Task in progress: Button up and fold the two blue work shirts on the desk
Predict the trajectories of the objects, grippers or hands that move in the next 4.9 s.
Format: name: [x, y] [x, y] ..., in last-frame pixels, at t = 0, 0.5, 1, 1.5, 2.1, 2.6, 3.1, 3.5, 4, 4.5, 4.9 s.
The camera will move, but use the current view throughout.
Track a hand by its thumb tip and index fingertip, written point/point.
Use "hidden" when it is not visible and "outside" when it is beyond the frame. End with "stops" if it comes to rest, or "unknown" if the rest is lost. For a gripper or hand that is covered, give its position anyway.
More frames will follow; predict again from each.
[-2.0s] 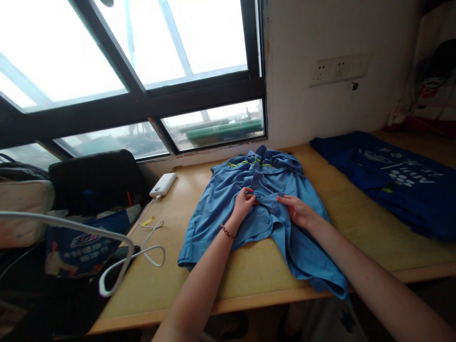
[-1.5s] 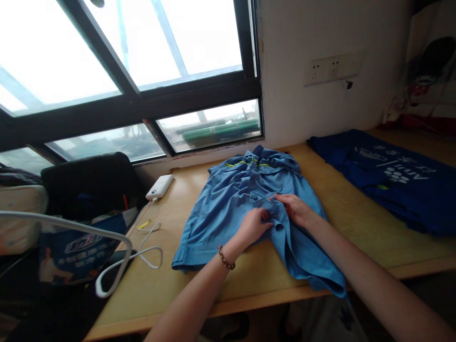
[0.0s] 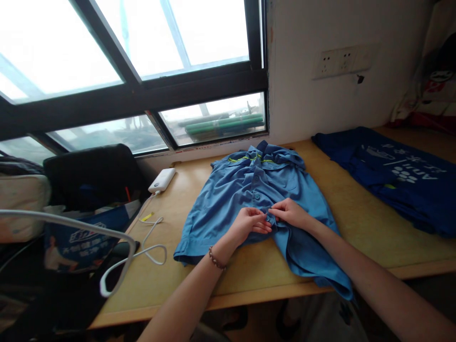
light blue work shirt with yellow stripe: [259, 198] [258, 198] [257, 200] [258, 199] [258, 199] [258, 199] [259, 200] [259, 206] [270, 217] [276, 244] [275, 231]
left hand: [268, 215]/[265, 217] [268, 213]/[263, 215] [270, 218]/[265, 217] [265, 215]/[258, 215] [267, 218]/[256, 213] [267, 221]/[261, 213] [257, 218]/[260, 217] [210, 256]/[210, 241] [168, 287]/[184, 267] outside/[194, 313] [212, 189]/[200, 192]
right hand: [269, 211]/[278, 221] [272, 208]/[272, 216] [266, 218]/[270, 219] [265, 222]/[268, 219] [263, 221]/[271, 221] [265, 212]/[274, 222] [267, 214]/[275, 220] [328, 289]/[318, 265] [451, 271]/[428, 259] unknown

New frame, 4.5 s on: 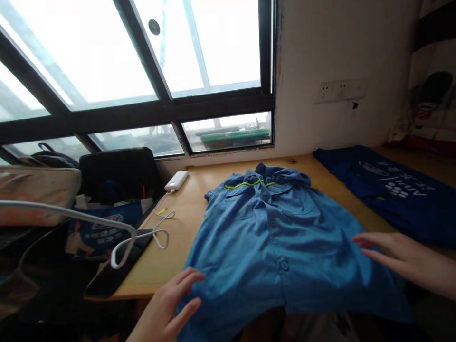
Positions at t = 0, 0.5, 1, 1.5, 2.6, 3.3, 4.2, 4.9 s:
light blue work shirt with yellow stripe: [274, 233] [275, 231] [276, 228] [277, 228] [277, 229] [275, 227] [275, 222] [275, 222]
left hand: [199, 298]/[206, 278] [222, 189]/[212, 191] [203, 183]/[203, 183] [216, 189]/[212, 193] [242, 188]/[239, 188] unknown

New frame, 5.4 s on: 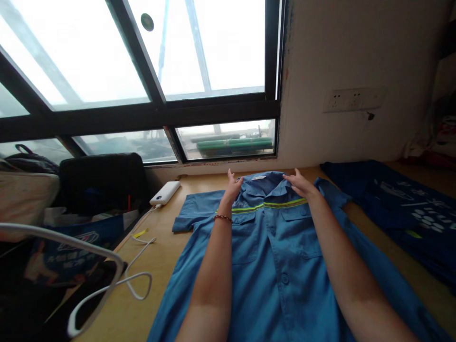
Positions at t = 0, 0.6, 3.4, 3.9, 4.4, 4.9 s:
light blue work shirt with yellow stripe: [279, 261] [278, 259] [283, 270] stops
left hand: [241, 178]/[233, 169] [254, 196]/[240, 189] [261, 213]/[256, 205] [262, 214]/[257, 206] [193, 207]/[187, 205] [187, 200]/[185, 199]
right hand: [284, 176]/[293, 169] [279, 189]/[288, 183] [332, 187]/[330, 187] [295, 204]/[296, 195] [287, 207]/[288, 200] [288, 206]/[288, 200]

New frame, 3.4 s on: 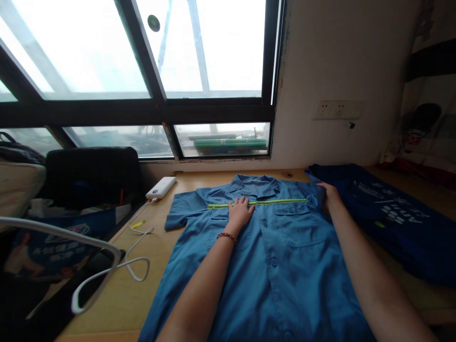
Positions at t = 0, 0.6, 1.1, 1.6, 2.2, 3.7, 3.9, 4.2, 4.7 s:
light blue work shirt with yellow stripe: [272, 256] [272, 257] [272, 254] [272, 254] [272, 254] [266, 237] [265, 223] [268, 223] [270, 255]
left hand: [254, 206]/[250, 199] [255, 207]/[251, 200] [191, 199]/[185, 197] [186, 193]/[183, 192] [230, 196]/[224, 197] [218, 171]/[216, 173] unknown
right hand: [317, 184]/[315, 185] [285, 199]/[286, 192] [278, 202]/[279, 197] [278, 202]/[279, 196] [278, 202]/[279, 196] [293, 170]/[296, 170] [302, 150]/[303, 149] [314, 157]/[316, 150] [347, 253]/[324, 229]

